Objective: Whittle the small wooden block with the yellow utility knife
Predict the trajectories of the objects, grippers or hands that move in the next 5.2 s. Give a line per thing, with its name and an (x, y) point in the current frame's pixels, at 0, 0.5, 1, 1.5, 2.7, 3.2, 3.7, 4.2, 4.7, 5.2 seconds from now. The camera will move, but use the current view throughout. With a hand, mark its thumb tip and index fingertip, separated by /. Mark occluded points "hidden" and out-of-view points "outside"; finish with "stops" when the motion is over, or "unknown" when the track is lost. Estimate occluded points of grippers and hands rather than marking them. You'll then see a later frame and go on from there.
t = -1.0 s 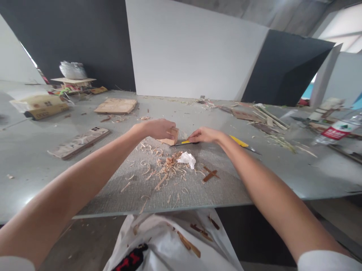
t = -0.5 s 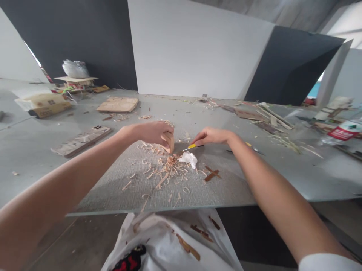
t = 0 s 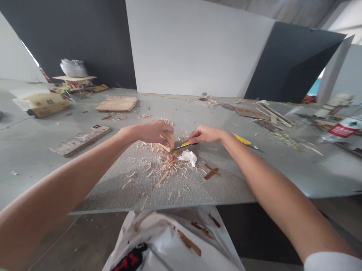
small wooden block: (169, 140) (166, 138) (166, 139) (166, 138) (164, 138) (165, 137) (164, 138) (165, 138) (167, 135) (168, 131)
yellow and black utility knife: (187, 144) (193, 139) (187, 141) (182, 143) (185, 133) (185, 133) (185, 133) (185, 133) (197, 136) (193, 119)
left hand: (167, 144)/(168, 141) (164, 144)/(166, 139) (162, 143)/(165, 138) (163, 143)/(165, 137) (165, 126)/(168, 134) (164, 126)/(169, 135) (163, 127)/(167, 134) (164, 127)/(168, 134) (167, 129)/(169, 131) (166, 125)/(168, 126)
right hand: (190, 143)/(185, 144) (196, 141)/(192, 141) (189, 142)/(185, 140) (184, 143)/(181, 143) (196, 116)/(198, 129) (212, 113)/(205, 142) (236, 134)/(213, 156) (208, 146)/(206, 157) (198, 133)/(200, 131) (187, 118)/(190, 124)

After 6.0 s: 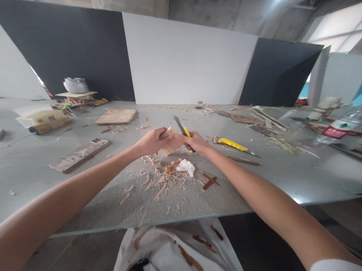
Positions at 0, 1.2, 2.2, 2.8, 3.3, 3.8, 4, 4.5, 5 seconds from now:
small wooden block: (170, 142) (167, 139) (166, 134) (167, 135) (171, 145) (170, 140) (164, 144) (167, 146) (166, 147)
yellow and black utility knife: (186, 134) (193, 130) (182, 135) (194, 128) (185, 135) (186, 137) (194, 138) (183, 146) (183, 148)
left hand: (172, 139)/(166, 141) (168, 140)/(166, 136) (165, 138)/(160, 138) (165, 140)/(162, 134) (169, 141)/(175, 140) (167, 147)/(175, 144) (158, 145)/(164, 144) (164, 140)/(170, 144) (164, 140)/(170, 144)
right hand: (177, 135)/(183, 142) (187, 127)/(190, 134) (181, 133)/(185, 144) (194, 125)/(196, 136) (178, 136)/(179, 141) (183, 132)/(184, 139) (191, 131)/(192, 138) (183, 147)/(188, 155) (185, 149)/(178, 149)

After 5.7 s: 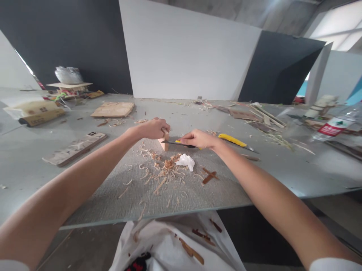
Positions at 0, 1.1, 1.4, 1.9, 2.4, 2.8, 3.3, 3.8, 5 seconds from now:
yellow and black utility knife: (180, 142) (181, 141) (180, 143) (178, 145) (185, 148) (184, 146) (181, 153) (183, 148) (184, 143)
right hand: (179, 143)/(177, 144) (181, 142)/(176, 141) (179, 143)/(177, 144) (178, 146)/(177, 149) (185, 149)/(181, 149) (186, 146)/(179, 145) (186, 155)/(178, 152) (186, 148)/(187, 152) (187, 149)/(181, 145)

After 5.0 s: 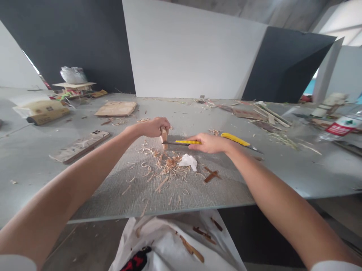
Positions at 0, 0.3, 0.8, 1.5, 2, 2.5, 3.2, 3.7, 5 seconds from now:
right hand: (189, 148)/(184, 144) (187, 148)/(185, 148) (185, 147)/(186, 147) (188, 148)/(184, 146) (184, 141)/(191, 149) (186, 135)/(194, 147) (192, 134)/(195, 142) (190, 135)/(194, 142) (193, 134)/(197, 141)

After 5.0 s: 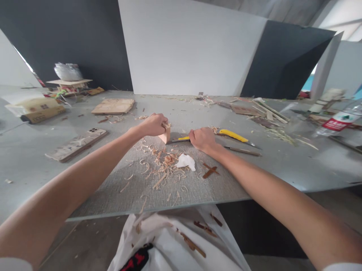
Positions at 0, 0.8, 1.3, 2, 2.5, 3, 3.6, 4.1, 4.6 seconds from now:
yellow and black utility knife: (186, 139) (186, 138) (188, 134) (189, 134) (190, 131) (191, 131) (190, 134) (190, 132) (188, 137)
left hand: (160, 129)/(162, 130) (160, 129)/(162, 131) (165, 128)/(165, 126) (161, 136)/(165, 127) stops
right hand: (191, 131)/(195, 138) (191, 131)/(195, 138) (195, 128)/(198, 136) (195, 128)/(198, 137) (197, 125)/(199, 134) (198, 127)/(198, 134) (196, 128)/(198, 136) (196, 127)/(197, 135) (194, 129)/(196, 137)

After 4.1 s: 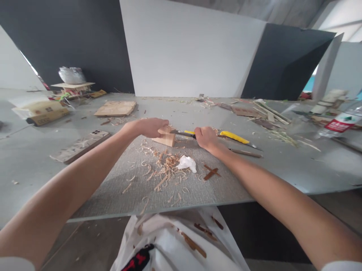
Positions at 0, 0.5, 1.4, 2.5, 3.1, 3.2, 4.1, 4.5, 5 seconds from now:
yellow and black utility knife: (191, 133) (189, 138) (190, 134) (186, 139) (183, 141) (182, 141) (177, 141) (175, 142) (177, 144)
right hand: (197, 129)/(198, 137) (195, 131)/(197, 138) (197, 127)/(199, 137) (189, 131)/(195, 141) (180, 139)/(191, 147) (180, 140)/(191, 147) (178, 138)/(188, 147) (173, 140)/(185, 148) (174, 142)/(186, 149)

